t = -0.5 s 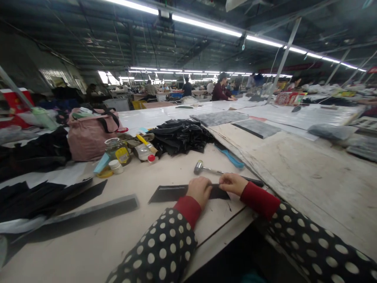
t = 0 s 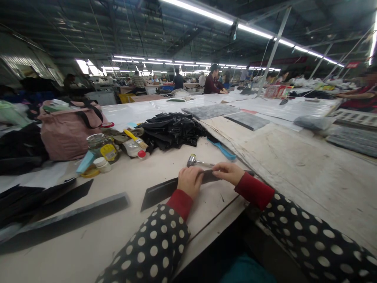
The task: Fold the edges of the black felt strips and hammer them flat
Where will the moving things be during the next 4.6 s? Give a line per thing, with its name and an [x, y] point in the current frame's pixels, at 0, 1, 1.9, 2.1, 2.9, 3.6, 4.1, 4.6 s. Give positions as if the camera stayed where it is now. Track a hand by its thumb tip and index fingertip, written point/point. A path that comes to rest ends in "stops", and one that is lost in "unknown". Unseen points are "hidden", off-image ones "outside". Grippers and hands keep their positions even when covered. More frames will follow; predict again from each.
black felt strip with folded edge: [180, 186] [155, 119] hidden hidden hidden hidden hidden hidden
black felt strip with gray edge: [74, 220] [74, 220] [74, 220] [74, 220] [74, 220] [74, 220] [74, 229] [155, 215]
left hand: [202, 175]/[203, 173] [215, 195]/[219, 194] [215, 190]/[218, 192] [214, 191]/[217, 193] [215, 196]/[214, 196] [202, 196]/[204, 193] [104, 221]/[99, 218] [170, 221]/[167, 213]
right hand: [214, 173]/[212, 172] [178, 111]/[176, 111] [270, 149]/[267, 149] [267, 153]/[263, 153] [198, 159]/[195, 159] [199, 161]/[197, 156] unknown

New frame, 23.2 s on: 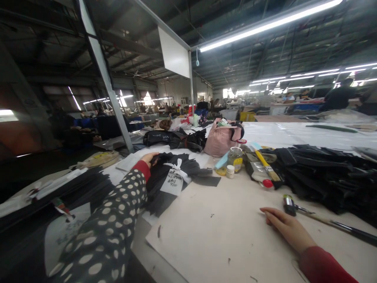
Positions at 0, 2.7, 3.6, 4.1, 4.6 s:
stack of black felt strips: hidden [265, 245] [262, 241] [262, 239] [258, 236]
left hand: [158, 148]/[160, 152] [165, 150]/[165, 149] [258, 257]/[259, 236] [253, 272]/[253, 241] [264, 273]/[250, 231]
right hand: [266, 215]/[260, 211] [316, 266]/[308, 252] [331, 260]/[317, 233] [324, 272]/[305, 261] [317, 268]/[306, 258]

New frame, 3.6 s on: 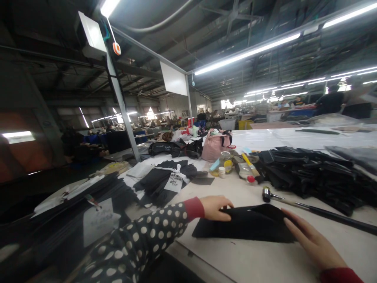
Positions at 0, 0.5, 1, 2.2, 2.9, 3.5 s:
stack of black felt strips: [246, 224] [248, 225] [246, 223] [255, 219] [266, 217] [255, 212]
left hand: [230, 220]/[234, 210] [231, 236]/[234, 218] [238, 236]/[234, 213] [239, 216]/[249, 210] [247, 206]/[248, 196] [251, 211]/[250, 201]
right hand: [285, 223]/[281, 210] [284, 236]/[273, 231] [278, 232]/[275, 230] [314, 214]/[305, 209] [313, 214]/[300, 211] [284, 197]/[272, 199]

